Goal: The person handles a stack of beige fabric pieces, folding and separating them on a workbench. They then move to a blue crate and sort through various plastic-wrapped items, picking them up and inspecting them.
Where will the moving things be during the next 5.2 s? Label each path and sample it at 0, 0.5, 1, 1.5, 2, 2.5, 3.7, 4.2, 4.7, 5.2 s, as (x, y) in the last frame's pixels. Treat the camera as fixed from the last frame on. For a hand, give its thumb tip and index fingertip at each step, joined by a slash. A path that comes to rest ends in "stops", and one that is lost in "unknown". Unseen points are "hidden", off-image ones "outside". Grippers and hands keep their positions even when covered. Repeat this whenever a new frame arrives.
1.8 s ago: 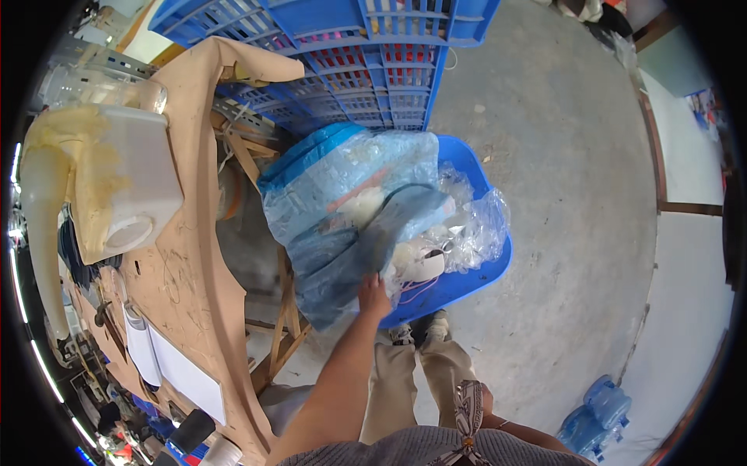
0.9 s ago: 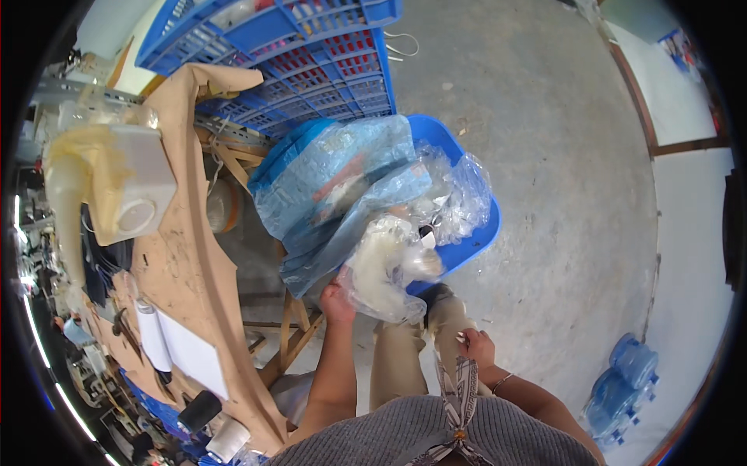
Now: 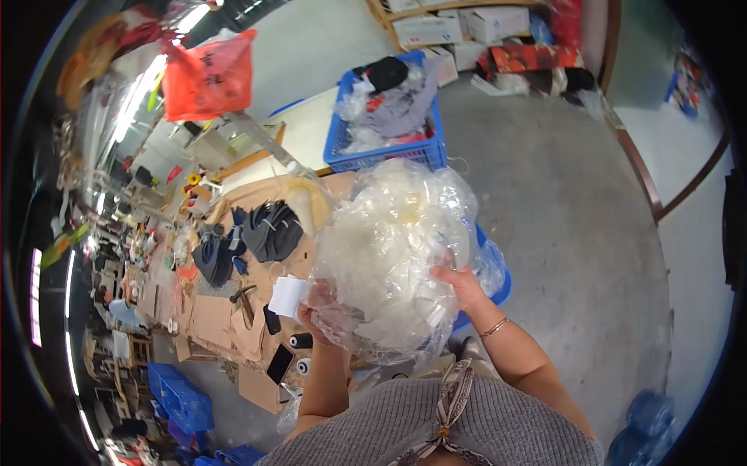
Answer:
light blue woven sack: (415, 233) (415, 233) (415, 233) (415, 233) (415, 233) (415, 233) (422, 261) (409, 259) (419, 268) (419, 268)
large clear bag of white pieces: (391, 259) (368, 262) (361, 265) (354, 262) (384, 304) (411, 302) (453, 312) stops
medium clear bag of white pieces: (467, 263) (467, 263) (467, 263) (467, 263) (467, 263) (467, 263) (467, 263) (467, 263) (470, 256) (444, 254)
small metal thread snips: hidden hidden hidden hidden hidden hidden (489, 304) (489, 306) (489, 308) (484, 282)
left hand: (305, 298)/(317, 281) (291, 316)/(303, 292) (282, 319)/(297, 300) (285, 311)/(295, 292) (383, 312)/(391, 308) (405, 320)/(407, 315) (421, 274)/(422, 270) (373, 260)/(370, 254) (472, 268)/(469, 261) (419, 265)/(423, 254)
right hand: (434, 273)/(434, 250) (430, 270)/(433, 230) (426, 266)/(424, 227) (414, 262)/(413, 231) (411, 333)/(402, 322) (433, 339)/(431, 321) (488, 307)/(492, 305) (488, 309)/(491, 306) (488, 312)/(491, 309) (477, 283)/(478, 283)

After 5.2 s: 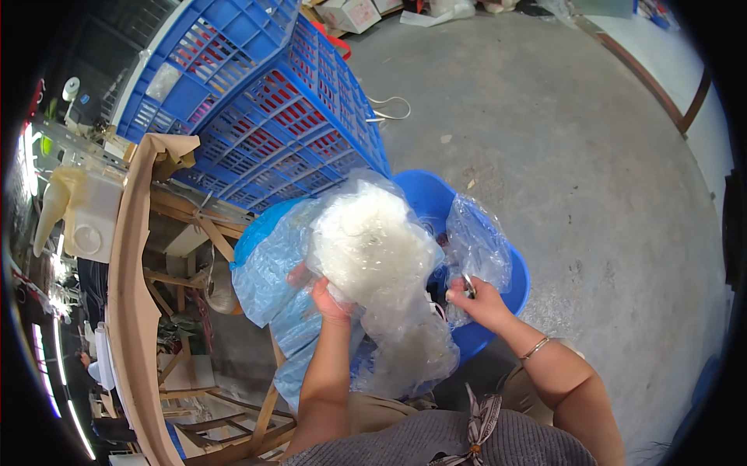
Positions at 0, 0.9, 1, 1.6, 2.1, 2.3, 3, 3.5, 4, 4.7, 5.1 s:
light blue woven sack: (274, 274) (274, 274) (274, 274) (274, 274) (274, 274) (274, 274) (274, 274) (274, 274) (318, 308) (341, 311) (335, 310)
medium clear bag of white pieces: (373, 245) (429, 251) (441, 255) (477, 281) (468, 285) (462, 283) (455, 279) (437, 232) (427, 235) (425, 260) (434, 257)
loose stack of cream fabric pieces: (343, 287) (343, 287) (343, 287) (343, 287) (345, 285) (328, 264) (319, 245) (407, 299) (416, 287) (407, 292) (411, 287)
small metal thread snips: (469, 285) (485, 298) (493, 294) (533, 270) (526, 273) (518, 272) (502, 276) (509, 264) (522, 256) stops
left hand: (323, 278)/(335, 254) (373, 268)/(389, 256) (399, 271)/(407, 264) (414, 294)/(409, 300) (360, 287)/(356, 287) (339, 276)/(336, 268) (345, 257)/(339, 244) (405, 285)/(411, 268) (350, 331)/(358, 310) (319, 298)/(294, 286) (318, 337)/(290, 337)
right hand: (452, 294)/(456, 290) (472, 294)/(469, 275) (487, 286)/(485, 269) (517, 283)/(514, 267) (510, 288)/(504, 271) (500, 289)/(492, 268) (487, 288)/(480, 271) (485, 276)/(484, 261) (496, 267)/(496, 252) (494, 270)/(494, 257) (496, 273)/(498, 258)

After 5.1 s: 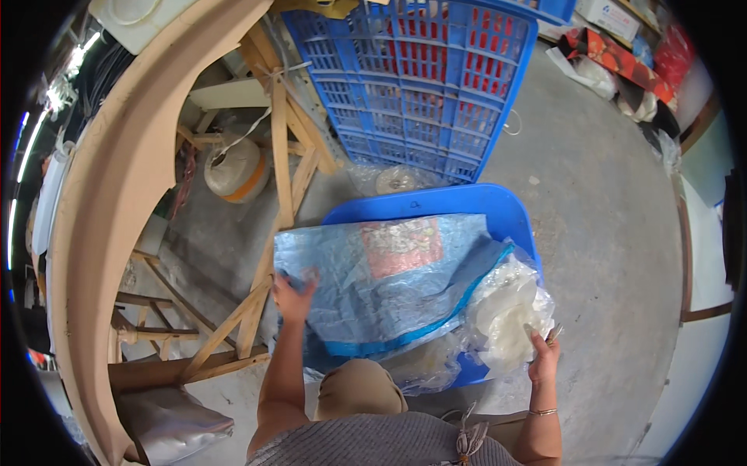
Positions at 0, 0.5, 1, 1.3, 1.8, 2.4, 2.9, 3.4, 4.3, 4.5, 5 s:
light blue woven sack: (379, 280) (379, 293) (378, 278) (371, 282) (379, 210) (401, 226) stops
large clear bag of white pieces: (423, 366) (423, 366) (423, 366) (423, 366) (423, 366) (407, 343) (359, 285) (352, 283) (346, 296) stops
medium clear bag of white pieces: (496, 285) (491, 335) (485, 335) (487, 342) (490, 323) (516, 328) (523, 341) (513, 330) (535, 357) (544, 366) (530, 384)
small clear bag of white pieces: hidden hidden hidden hidden hidden hidden hidden hidden hidden (495, 306) (472, 261)
loose stack of cream fabric pieces: (514, 320) (499, 293) (516, 291) (535, 314) (545, 322) (599, 340) (605, 351) (590, 340) (632, 371) (637, 384) (621, 358)
small metal thread snips: (554, 333) (539, 297) (553, 309) (572, 335) (580, 346) (610, 376) (611, 386) (604, 371) (616, 427) (618, 440) (609, 398)
left hand: (317, 283)/(287, 267) (360, 294)/(357, 263) (321, 244)/(293, 212) (338, 311)/(340, 287) (312, 188)/(315, 171) (397, 376)/(411, 367) (313, 238)/(317, 236) (307, 242)/(312, 235) (441, 331)/(456, 307) (481, 339)/(492, 322) (439, 271)/(442, 251)
right hand: (532, 331)/(537, 319) (519, 291)/(522, 282) (539, 292)/(538, 283) (558, 314)/(560, 307) (569, 324)/(570, 316) (613, 350)/(615, 353) (614, 359)/(613, 368) (603, 347)/(608, 351) (629, 397)/(636, 398) (633, 409)/(634, 413) (615, 372)/(619, 371)

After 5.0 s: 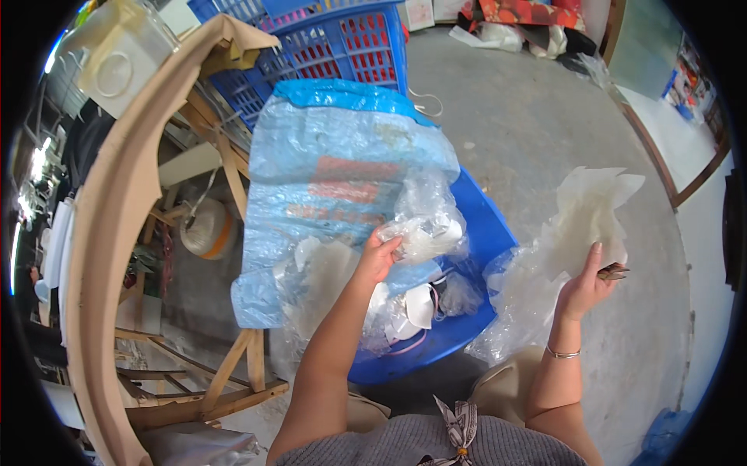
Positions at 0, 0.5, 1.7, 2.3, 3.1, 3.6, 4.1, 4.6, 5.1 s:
medium clear bag of white pieces: (522, 297) (491, 312) (453, 307) (452, 310) (451, 308) (446, 310) (450, 295) stops
small clear bag of white pieces: (426, 221) (389, 205) (367, 205) (370, 205) (364, 205) (369, 208) (362, 210) (365, 196) (359, 214)
loose stack of cream fabric pieces: (589, 219) (545, 219) (491, 218) (490, 220) (484, 222) (481, 222) (454, 243) (427, 243) (386, 270)
small metal thread snips: (613, 273) (578, 265) (537, 263) (535, 259) (530, 258) (522, 257) (488, 262) (457, 267) (400, 271)
left hand: (399, 240)/(397, 224) (349, 228)/(362, 213) (326, 238)/(337, 220) (330, 240)/(339, 217) (321, 242)/(335, 222) (325, 243)/(337, 221) (436, 278)/(428, 252) (430, 297)/(413, 264) (354, 269)/(355, 250)
right hand: (601, 244)/(606, 243) (560, 242)/(569, 231) (508, 245)/(521, 233) (508, 244)/(518, 231) (500, 244)/(512, 231) (493, 245)/(505, 231) (455, 255)/(458, 236) (428, 272)/(436, 243) (396, 294)/(392, 266)

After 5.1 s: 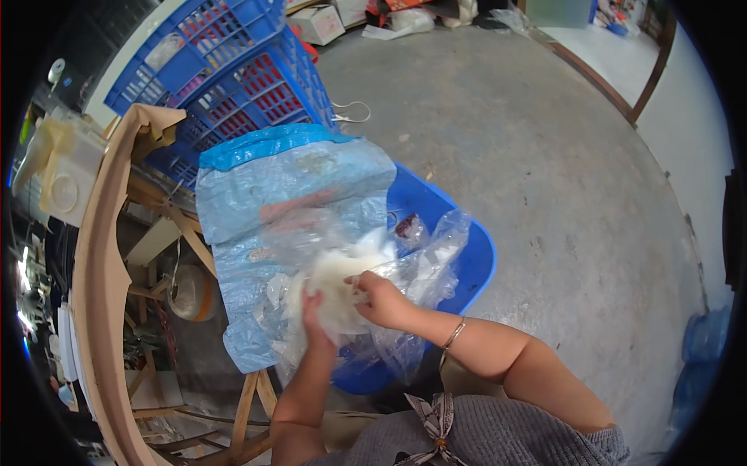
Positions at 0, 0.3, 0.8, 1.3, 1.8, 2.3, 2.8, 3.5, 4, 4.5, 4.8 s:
medium clear bag of white pieces: (423, 280) (423, 280) (423, 280) (423, 280) (381, 307) (453, 234) (459, 242) hidden (61, 380) (68, 381) (68, 381)
small clear bag of white pieces: (306, 242) (212, 290) (209, 318) (203, 322) (200, 322) (207, 306) (258, 351) outside hidden hidden hidden
loose stack of cream fabric pieces: (344, 285) (260, 296) (258, 324) (260, 329) (260, 332) (281, 325) (347, 374) outside hidden hidden hidden
small metal thread snips: (356, 283) hidden hidden hidden (370, 275) (509, 204) (534, 251) hidden hidden outside outside
left hand: (315, 293)/(313, 275) (235, 323)/(239, 308) (236, 348)/(233, 335) (235, 349)/(225, 339) (236, 347)/(224, 335) (253, 336)/(242, 323) (317, 393)/(303, 377) outside unknown
right hand: (359, 305)/(347, 281) (346, 352)/(331, 352) (339, 388)/(333, 388) (342, 378)/(334, 376) (356, 284)/(356, 270) (486, 197)/(488, 191) (524, 231)/(518, 232) unknown

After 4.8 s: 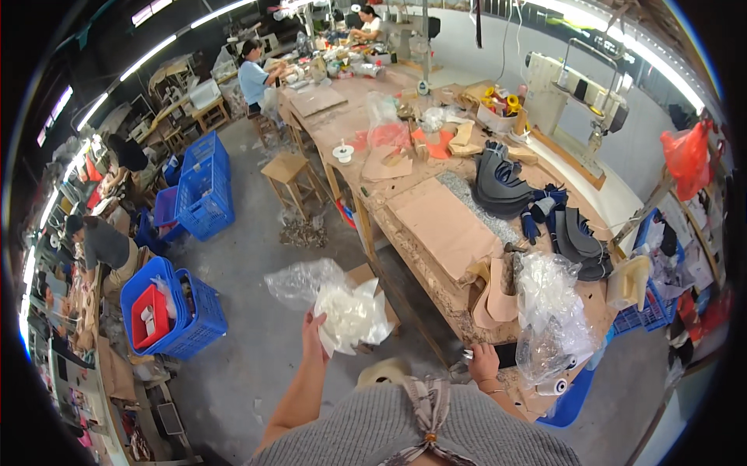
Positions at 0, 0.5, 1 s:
small clear bag of white pieces: (303, 283) (365, 169) (428, 129)
loose stack of cream fabric pieces: (353, 316) (390, 211) (440, 167)
left hand: (325, 317)/(320, 304) (368, 202)/(366, 194) (424, 154)/(425, 145)

